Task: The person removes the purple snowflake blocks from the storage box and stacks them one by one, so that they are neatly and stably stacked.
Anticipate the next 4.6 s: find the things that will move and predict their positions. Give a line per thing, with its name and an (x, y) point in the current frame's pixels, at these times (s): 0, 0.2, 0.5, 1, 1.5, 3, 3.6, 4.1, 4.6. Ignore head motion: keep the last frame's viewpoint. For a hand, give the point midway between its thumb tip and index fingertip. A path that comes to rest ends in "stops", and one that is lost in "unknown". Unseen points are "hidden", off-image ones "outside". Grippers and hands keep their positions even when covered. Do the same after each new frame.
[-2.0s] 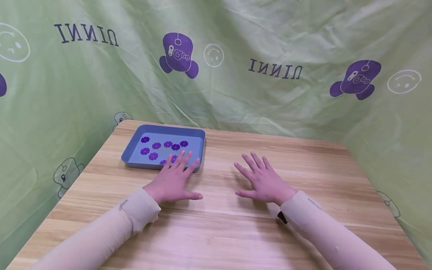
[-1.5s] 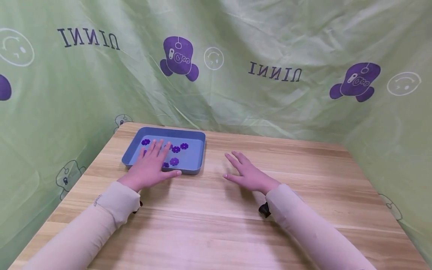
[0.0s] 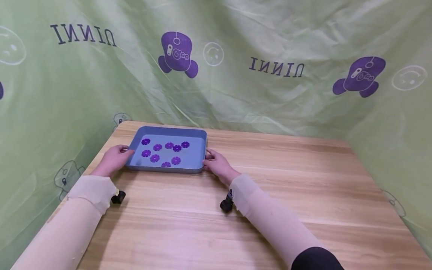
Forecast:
blue plastic tray: (167, 149) (170, 150) (179, 153) (194, 158) (209, 164) (232, 171) stops
purple snowflake block: (146, 154) (146, 154) (146, 154) (146, 154) (146, 154) (146, 154) (146, 154) (146, 154) (209, 173)
left hand: (127, 149) (131, 151) (140, 154) (156, 162) (174, 171) (197, 177) (196, 170) (207, 168) (207, 172)
right hand: (204, 155) (208, 156) (217, 158) (233, 165) (250, 171) (264, 176) (265, 176) unknown

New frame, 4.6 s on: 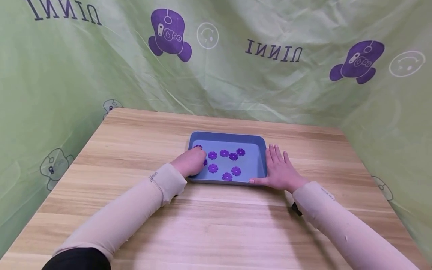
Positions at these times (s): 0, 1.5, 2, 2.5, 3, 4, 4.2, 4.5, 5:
purple snowflake block: (204, 163) (201, 150) (180, 143) (161, 143) (155, 151) stops
left hand: (202, 161) (197, 149) (176, 142) (157, 142) (151, 148) (150, 151) (150, 151) (150, 142) (179, 137)

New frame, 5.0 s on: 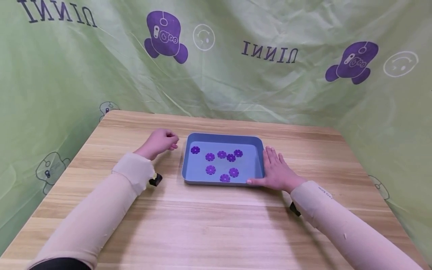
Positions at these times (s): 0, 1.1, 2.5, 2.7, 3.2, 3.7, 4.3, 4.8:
dark purple snowflake block: (195, 150) hidden (199, 145) (194, 145) (175, 141) (163, 142) (150, 146) (151, 152)
left hand: (176, 139) (198, 150) (197, 144) (192, 143) (171, 139) (158, 142) (145, 146) (144, 151)

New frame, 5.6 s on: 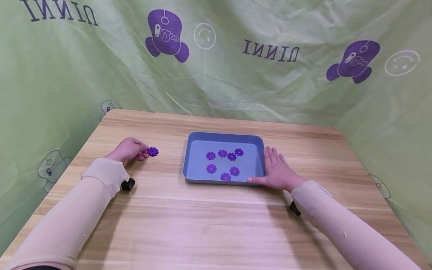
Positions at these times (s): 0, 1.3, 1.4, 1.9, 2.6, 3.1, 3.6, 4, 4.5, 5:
left hand: (146, 150) (154, 154) (154, 154) (154, 154) (159, 142) (186, 137) (203, 142) (209, 149) (211, 154) (211, 156)

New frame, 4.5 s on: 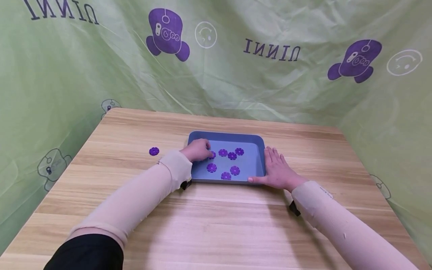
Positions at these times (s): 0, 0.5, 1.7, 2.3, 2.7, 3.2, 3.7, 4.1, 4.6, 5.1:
purple snowflake block: (211, 154) (212, 154) (204, 142) (189, 137) (181, 137) (167, 136) (155, 137) (148, 144) (151, 149) (152, 150)
left hand: (211, 154) (211, 156) (200, 141) (186, 134) (177, 135) (163, 135) (150, 136) (144, 144) (146, 147) (146, 148)

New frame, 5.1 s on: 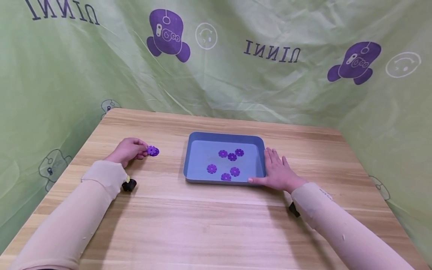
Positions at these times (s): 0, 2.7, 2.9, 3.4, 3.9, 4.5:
left hand: (146, 149) (145, 145) (149, 141) (169, 136) (190, 138) (213, 154)

